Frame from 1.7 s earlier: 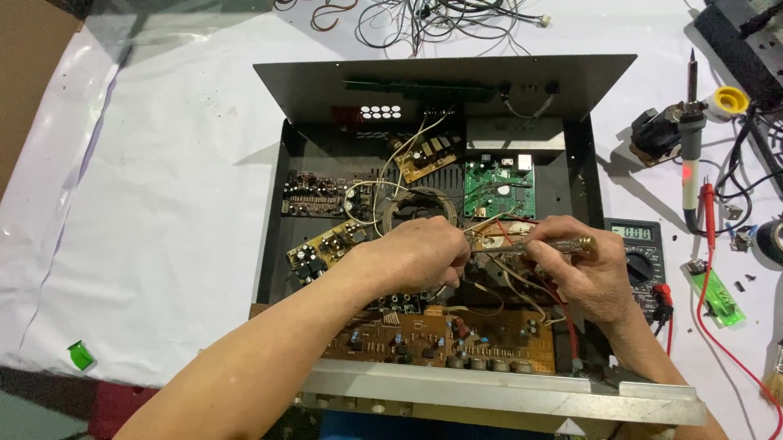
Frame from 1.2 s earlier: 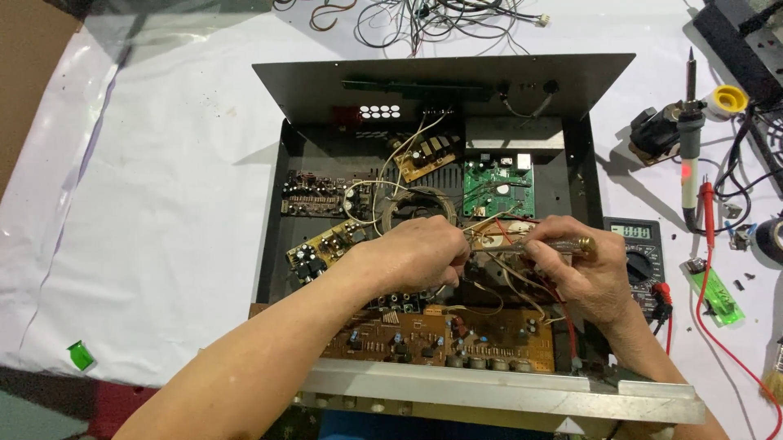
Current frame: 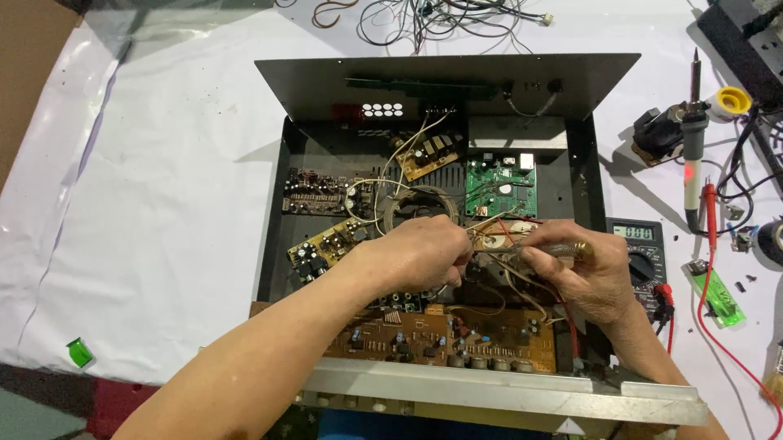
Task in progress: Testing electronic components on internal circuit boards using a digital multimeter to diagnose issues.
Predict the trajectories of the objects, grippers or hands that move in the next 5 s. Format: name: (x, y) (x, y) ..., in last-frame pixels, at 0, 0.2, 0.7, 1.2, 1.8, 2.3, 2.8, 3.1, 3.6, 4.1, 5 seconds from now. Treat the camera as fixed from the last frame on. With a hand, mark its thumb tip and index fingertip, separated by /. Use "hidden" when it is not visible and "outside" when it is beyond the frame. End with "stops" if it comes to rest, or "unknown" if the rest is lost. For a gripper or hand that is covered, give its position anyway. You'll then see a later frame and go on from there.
screwdriver with clear handle and brass cap: (536, 249) (535, 249) (537, 253) (538, 251) (535, 252) (540, 255) (536, 254) (535, 255) (537, 254) (536, 256) (644, 278)
left hand: (454, 285)/(448, 278) (453, 285)/(449, 278) (453, 284)/(450, 277) (453, 285)/(449, 279) (454, 285)/(451, 278) (456, 286)/(448, 280) (454, 286)/(449, 279) (454, 287)/(450, 279) (455, 286)/(448, 280) (455, 285)/(448, 279) (463, 308)/(460, 277)
right hand: (526, 247)/(524, 240) (523, 248)/(521, 242) (522, 248)/(523, 244) (527, 247)/(523, 245) (523, 249)/(520, 247) (528, 246)/(527, 250) (519, 245)/(521, 249) (520, 246)/(518, 249) (519, 244)/(521, 247) (523, 244)/(523, 254) (657, 254)/(630, 267)

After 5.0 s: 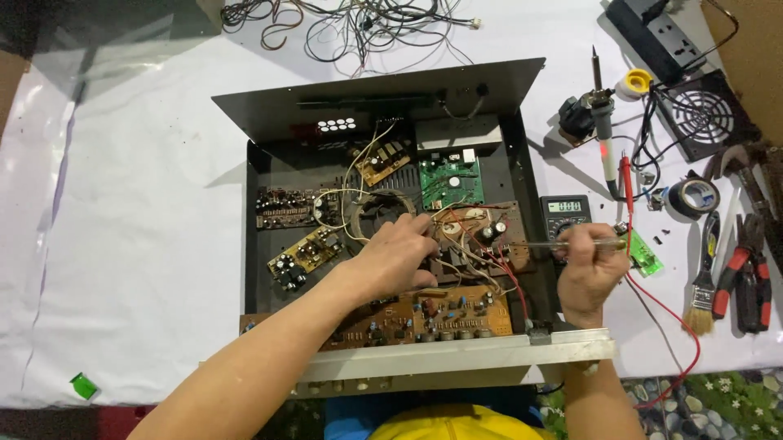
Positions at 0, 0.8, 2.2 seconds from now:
screwdriver with clear handle and brass cap: (573, 243) (564, 237) (555, 223)
left hand: (429, 290)/(423, 264) (430, 296)/(425, 261) (432, 293)/(433, 251)
right hand: (580, 222)/(562, 235) (571, 219)/(558, 230) (554, 206)/(547, 221)

